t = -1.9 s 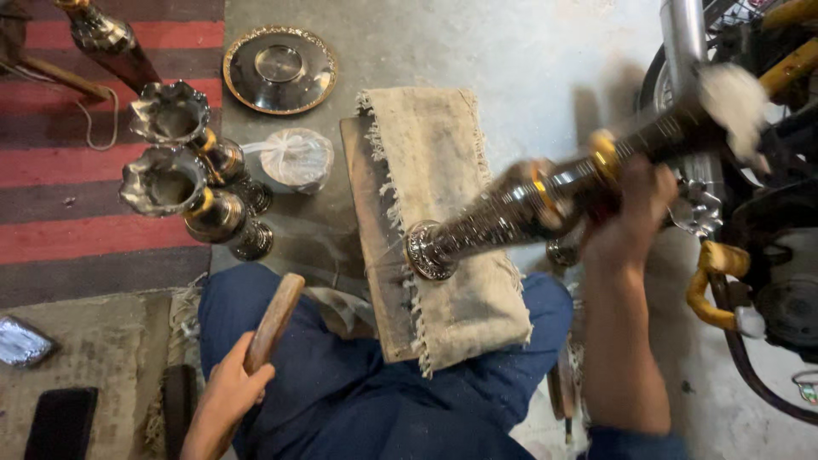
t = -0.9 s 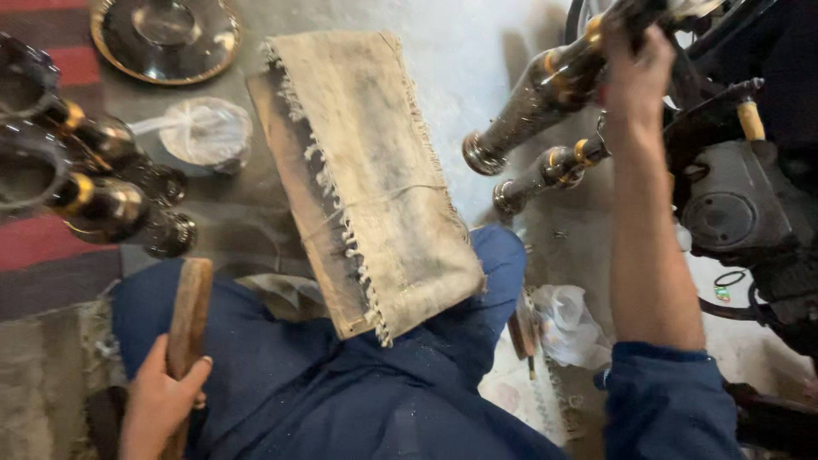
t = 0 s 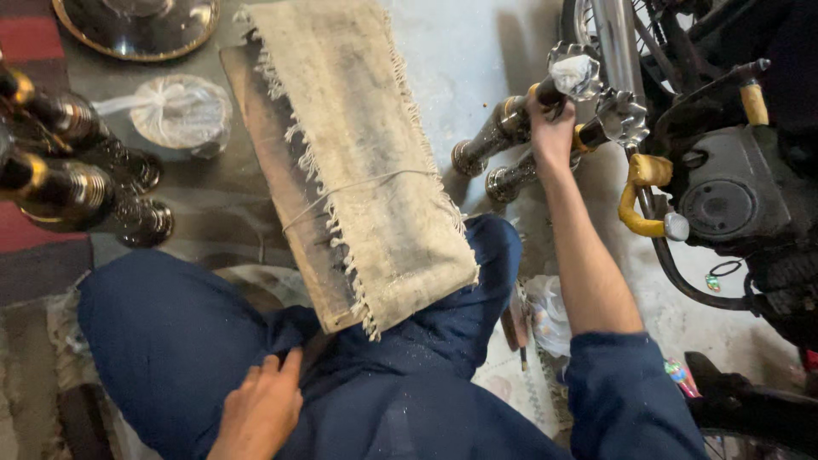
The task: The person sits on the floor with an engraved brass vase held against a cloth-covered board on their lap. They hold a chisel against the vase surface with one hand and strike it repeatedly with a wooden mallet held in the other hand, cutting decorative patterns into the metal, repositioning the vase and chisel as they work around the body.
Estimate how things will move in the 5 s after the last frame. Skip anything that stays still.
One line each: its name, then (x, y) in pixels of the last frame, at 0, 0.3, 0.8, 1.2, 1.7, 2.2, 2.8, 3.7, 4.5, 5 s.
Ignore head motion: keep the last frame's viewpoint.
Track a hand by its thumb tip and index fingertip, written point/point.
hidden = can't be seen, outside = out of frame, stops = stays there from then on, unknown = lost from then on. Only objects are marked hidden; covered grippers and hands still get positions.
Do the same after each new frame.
engraved brass vase with fluted rim: (74, 195) (74, 195) (74, 195) (74, 195) (167, 219) (193, 227) (182, 224) (198, 220) (154, 234) (200, 89)
wooden mallet stick: (307, 358) (312, 347) (291, 372) stops
small metal chisel with red band: hidden hidden hidden hidden hidden (135, 168) (85, 170) (124, 219) (397, 135) (419, 180)
white cloth wad: (576, 74) (570, 71) (566, 69) (583, 68) (308, 131) (142, 190) hidden hidden outside hidden
thin string loop: (371, 179) (371, 179) (371, 179) (371, 179) (371, 179) (371, 179) (371, 179) (371, 179) (371, 179) (372, 205)
left hand: (297, 396)/(295, 346) (315, 379)/(305, 356) (278, 346)/(274, 312) (35, 202)/outside (179, 192)/(108, 165) (199, 207)/(146, 178) (196, 207)/(112, 173) (185, 202)/(136, 182) (89, 231)/outside outside
right hand: (529, 82)/(539, 81) (590, 77)/(592, 92) (565, 65)/(578, 57) (611, 45)/(613, 49) (345, 96)/(339, 82) (171, 166)/(131, 153) (137, 172)/(137, 169) (151, 192)/(146, 191) (401, 143)/(389, 141) (402, 197)/(419, 187)

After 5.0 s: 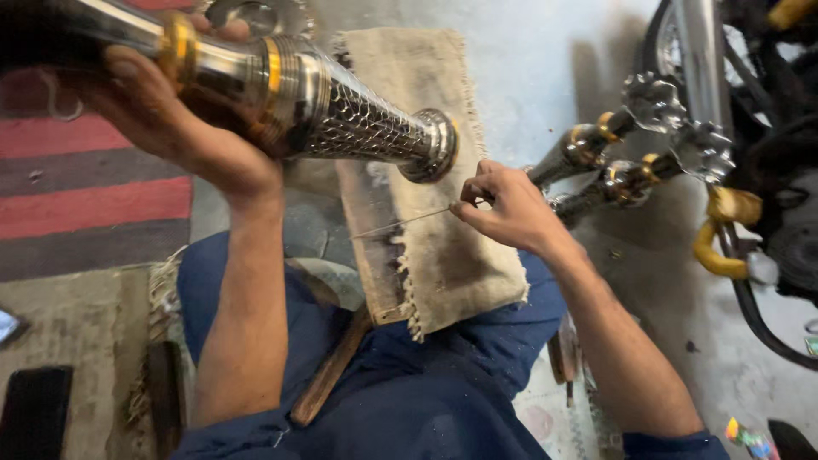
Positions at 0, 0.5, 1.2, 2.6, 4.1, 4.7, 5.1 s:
engraved brass vase with fluted rim: (297, 100) (405, 100) (436, 155) (441, 163) stops
wooden mallet stick: (332, 365) (332, 365) (332, 365) (352, 338) (365, 183) (355, 134) (356, 125)
small metal chisel with red band: (476, 194) (484, 186) (496, 241) (522, 216) (479, 209) (474, 211) (472, 209)
thin string loop: (428, 215) (435, 222) (435, 242) (424, 275) stops
left hand: (125, 83)/(32, 20) outside (406, 107)/(401, 89) (356, 350)/(344, 335) (347, 220)/(352, 161) (375, 152)/(431, 104) (375, 150)/(431, 101)
right hand: (457, 209)/(475, 201) (469, 207)/(473, 200) (478, 253)/(477, 233) (530, 205)/(527, 193) (469, 216)/(491, 186) (461, 217)/(487, 187) (459, 218)/(483, 189)

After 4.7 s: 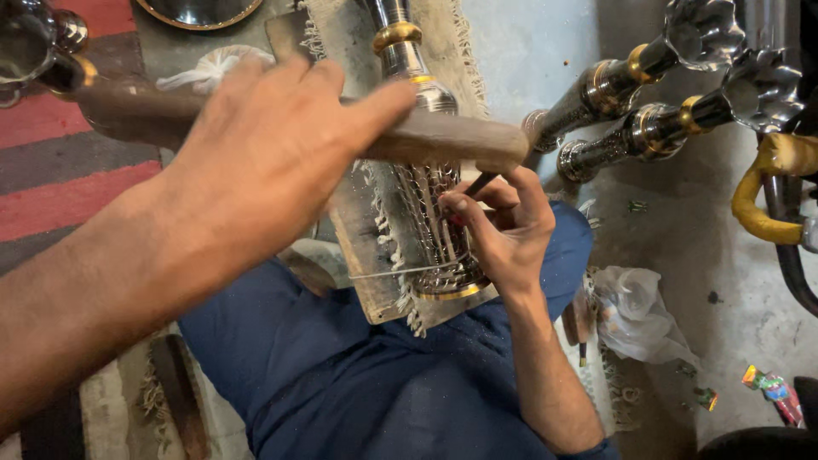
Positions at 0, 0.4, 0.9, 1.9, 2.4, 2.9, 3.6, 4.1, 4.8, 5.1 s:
engraved brass vase with fluted rim: (422, 160) (422, 160) (422, 160) (422, 160) (422, 160) (422, 160) (417, 135) stops
wooden mallet stick: (307, 124) (307, 114) (308, 104) (336, 92) (432, 65) (290, 238) (294, 276) (292, 271) (271, 199) (275, 205)
small metal chisel with red band: (473, 192) (471, 189) (469, 192) (476, 185) (470, 185) (540, 176) (551, 173) (442, 190) stops
left hand: (338, 144)/(404, 73) (336, 143)/(402, 71) (328, 138)/(400, 73) (330, 115)/(403, 50) (372, 108)/(452, 27) (308, 264)/(299, 212) (494, 295)/(501, 287) (323, 271)/(295, 221) (295, 227)/(282, 139) (285, 217)/(296, 142)
right hand: (458, 199)/(488, 161) (456, 200)/(483, 164) (456, 202)/(477, 164) (461, 197)/(479, 158) (455, 199)/(473, 164) (532, 180)/(549, 157) (531, 179)/(555, 152) (439, 206)/(435, 160) (439, 200)/(447, 159) (438, 200)/(449, 157)

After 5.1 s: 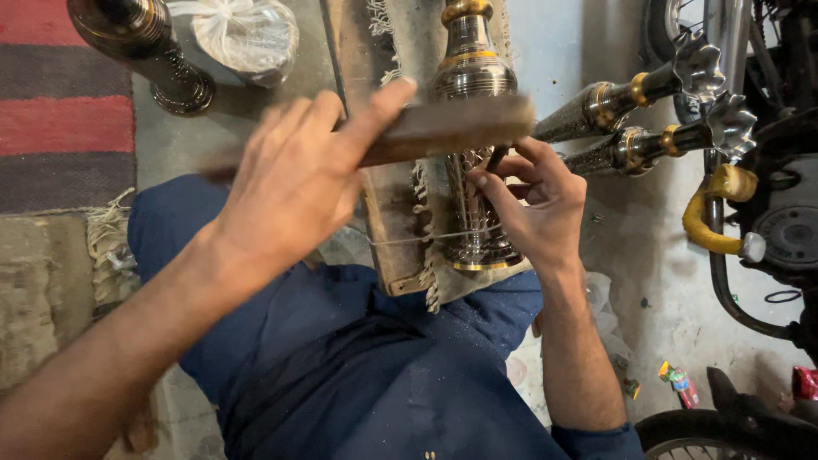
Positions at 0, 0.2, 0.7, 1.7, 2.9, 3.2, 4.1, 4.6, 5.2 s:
wooden mallet stick: (371, 143) (381, 134) (367, 126) (371, 104) (426, 93) (408, 108) (426, 67) (398, 75) (363, 118)
left hand: (346, 165)/(401, 83) (356, 168)/(397, 77) (348, 129)/(420, 67) (356, 117)/(433, 62) (374, 141)/(439, 53) (371, 137)/(443, 53) (389, 118)/(438, 25) (369, 105)/(443, 39) (395, 185)/(382, 114)

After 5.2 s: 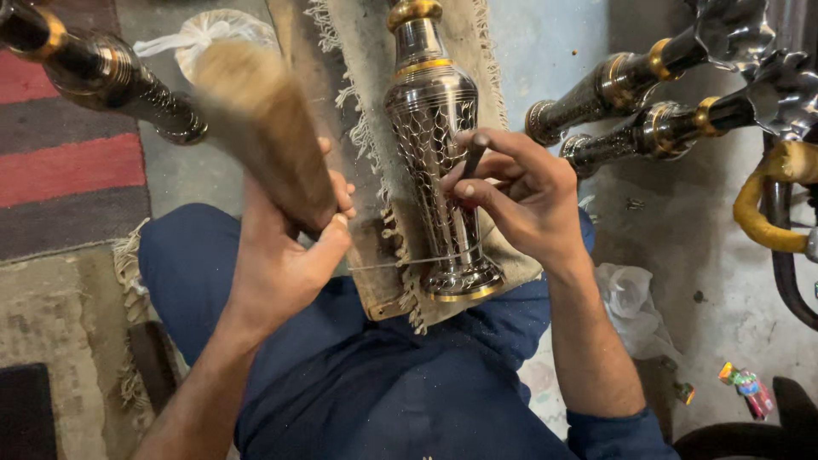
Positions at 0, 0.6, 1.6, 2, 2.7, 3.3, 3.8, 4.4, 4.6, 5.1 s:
wooden mallet stick: (284, 160) (325, 131) (334, 116) (316, 87) (303, 135) (267, 144) (318, 105) (336, 144) (336, 147) (349, 100)
small metal chisel with red band: (470, 166) (463, 165) (463, 169) (463, 170) (450, 160) (470, 177) (463, 175) (459, 176) stops
left hand: (344, 219)/(316, 147) (313, 172)/(341, 70) (314, 149)/(349, 50) (293, 137)/(349, 69) (277, 170)/(319, 90) (338, 199)/(313, 138) (324, 169)/(310, 71) (319, 188)/(349, 98) (303, 182)/(365, 96) (332, 159)/(365, 46)
right hand: (462, 188)/(465, 138) (459, 185)/(467, 136) (460, 188)/(462, 142) (463, 189)/(457, 145) (459, 177)/(454, 131) (463, 200)/(461, 150) (457, 198)/(456, 150) (456, 202)/(454, 158) stops

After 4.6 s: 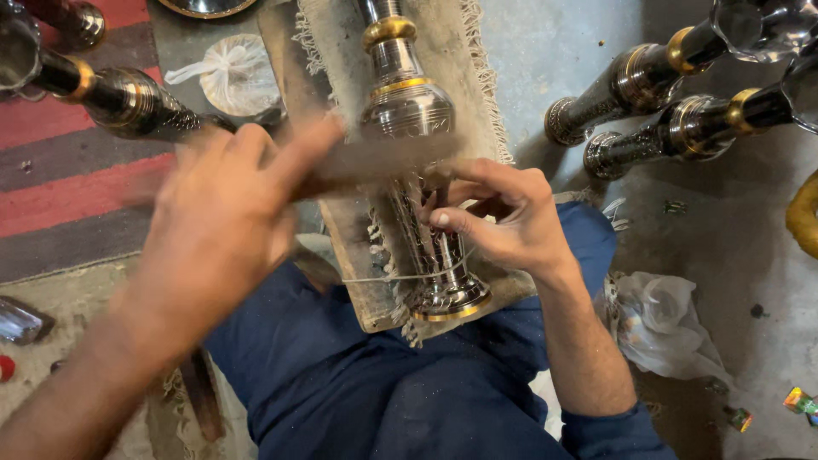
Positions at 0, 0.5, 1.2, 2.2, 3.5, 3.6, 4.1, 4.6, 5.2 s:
wooden mallet stick: (307, 172) (305, 132) (310, 128) (302, 278) (303, 282) (295, 280) (293, 255) (263, 238) (269, 223)
small metal chisel with red band: (442, 195) (442, 198) (447, 191) (541, 146) (402, 187) (407, 189) (408, 188) (410, 177) (406, 180)
left hand: (281, 206)/(328, 124) (297, 187)/(312, 81) (294, 181)/(309, 66) (321, 301)/(309, 237) (321, 298)/(303, 263) (317, 294)/(289, 263) (311, 280)/(270, 216) (282, 268)/(236, 206) (293, 260)/(267, 187)
right hand: (440, 219)/(435, 174) (442, 218)/(434, 176) (443, 210)/(441, 160) (500, 130)/(519, 125) (419, 210)/(388, 170) (421, 212)/(392, 170) (422, 213)/(396, 179) (418, 203)/(397, 162) (419, 207)/(395, 165)

